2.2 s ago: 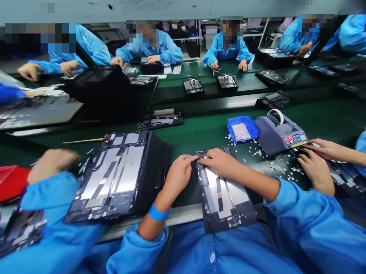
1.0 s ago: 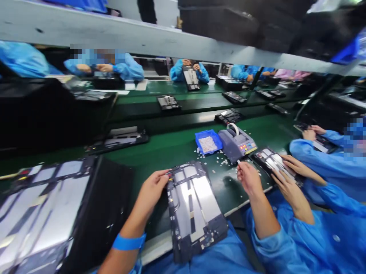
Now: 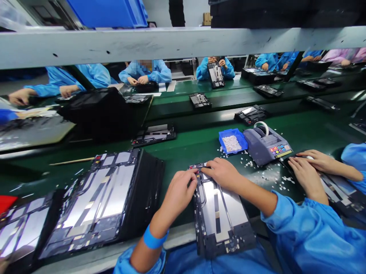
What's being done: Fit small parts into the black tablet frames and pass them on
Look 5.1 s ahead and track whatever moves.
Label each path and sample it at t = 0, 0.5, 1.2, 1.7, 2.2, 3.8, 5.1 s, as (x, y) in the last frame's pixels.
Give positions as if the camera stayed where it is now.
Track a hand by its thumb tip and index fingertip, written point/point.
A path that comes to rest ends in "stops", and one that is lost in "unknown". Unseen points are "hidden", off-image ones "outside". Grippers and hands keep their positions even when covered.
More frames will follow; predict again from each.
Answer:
black tablet frame: (222, 209) (222, 209) (222, 209) (223, 211) (223, 210) (222, 209) (204, 200)
left hand: (195, 180)/(196, 184) (197, 173)/(198, 176) (202, 169)/(200, 173) (199, 169)/(199, 171) (199, 170)/(196, 168) (191, 188)/(198, 175) (170, 209)/(178, 199)
right hand: (207, 174)/(202, 171) (209, 173)/(204, 171) (209, 173)/(204, 171) (209, 172)/(204, 171) (209, 173)/(205, 171) (216, 166)/(209, 164) (152, 134)/(156, 135)

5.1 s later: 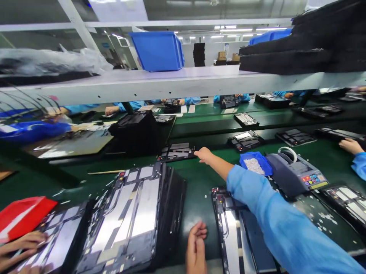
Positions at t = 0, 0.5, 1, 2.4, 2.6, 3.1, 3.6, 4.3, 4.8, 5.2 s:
black tablet frame: (177, 153) (189, 150) (228, 198) (243, 247) (244, 247) stops
right hand: (184, 152)/(185, 153) (199, 141)/(199, 143) (273, 224)/(256, 203) (232, 191)/(224, 191) (225, 197)/(220, 199) (226, 198)/(225, 200) (226, 199)/(224, 198) (228, 199)/(224, 200) (228, 198)/(226, 198) (230, 199)/(231, 203)

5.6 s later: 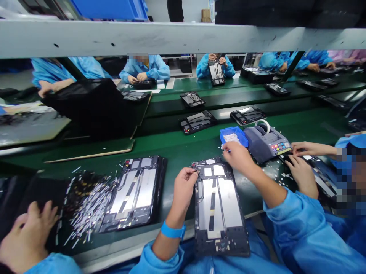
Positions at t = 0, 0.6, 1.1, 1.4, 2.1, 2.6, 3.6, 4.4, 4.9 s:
left hand: (198, 172)/(195, 172) (198, 176)/(198, 177) (197, 175)/(195, 175) (187, 173)/(190, 170) (193, 174)/(198, 169) (193, 175)/(199, 170) (184, 186)/(193, 179) (197, 195)/(195, 178) (197, 187)/(189, 175)
right hand: (227, 151)/(224, 152) (205, 174)/(204, 178) (236, 141)/(235, 146) (202, 162)/(207, 169) (202, 166)/(205, 168) (208, 158)/(207, 159) (206, 167)/(205, 169) (227, 181)/(226, 168) (264, 159)/(260, 158)

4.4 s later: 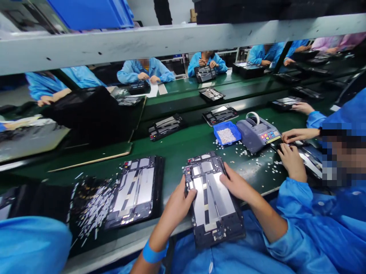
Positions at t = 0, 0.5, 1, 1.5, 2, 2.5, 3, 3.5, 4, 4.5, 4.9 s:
black tablet frame: (213, 199) (214, 189) (217, 191) (217, 191) (216, 190) (215, 188) (217, 188) stops
small strip of tape: hidden hidden hidden (209, 159) (189, 161) hidden hidden hidden hidden hidden hidden
left hand: (193, 187)/(191, 172) (193, 180)/(186, 171) (182, 174)/(174, 165) (207, 157)/(207, 159) (187, 163)/(186, 162) (192, 160)/(192, 165) (190, 170)/(192, 174) (193, 161)/(192, 165) (192, 159)/(192, 165) (192, 159)/(192, 164) (192, 161)/(190, 158)
right hand: (222, 173)/(221, 161) (255, 149)/(252, 149) (276, 139)/(273, 147) (210, 157)/(208, 161) (201, 161)/(193, 160) (203, 163)/(196, 162) stops

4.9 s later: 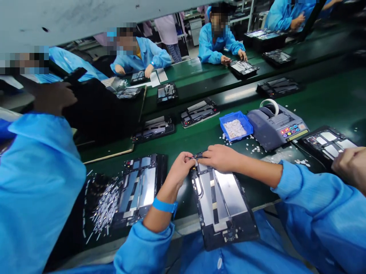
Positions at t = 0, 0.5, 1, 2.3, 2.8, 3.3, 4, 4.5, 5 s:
black tablet frame: (223, 199) (219, 200) (202, 212) (128, 197) (128, 197) (128, 197) hidden hidden hidden
black tablet frame with red sticker: (200, 113) (200, 113) (200, 113) (194, 110) (170, 119) (141, 131) (193, 183) (212, 206) (218, 203)
black tablet frame: (153, 129) (153, 129) (153, 129) (153, 129) (153, 133) (152, 138) hidden hidden hidden
left hand: (195, 161)/(192, 158) (196, 166)/(193, 157) (196, 197)/(186, 178) unknown
right hand: (206, 163)/(200, 162) (207, 161)/(198, 161) (224, 182)/(220, 172) (198, 95)/(199, 98) unknown

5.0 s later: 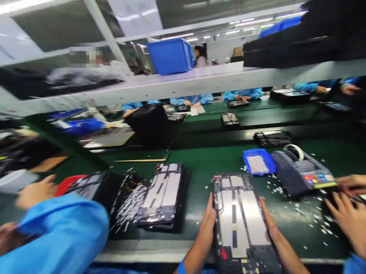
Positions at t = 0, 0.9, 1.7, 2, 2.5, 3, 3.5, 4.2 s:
left hand: (216, 209)/(215, 193) (215, 181)/(220, 181) (218, 184)/(219, 185) (220, 187)/(222, 187) (219, 181)/(218, 182) (218, 182)/(219, 183) (218, 182)/(219, 184) (218, 181)/(217, 182)
right hand: (294, 210)/(292, 183) (230, 179)/(223, 177) (221, 183)/(220, 184) (224, 185)/(222, 186) (264, 158)/(263, 160) (222, 181)/(221, 182) (224, 180)/(223, 183) (246, 171)/(244, 174)

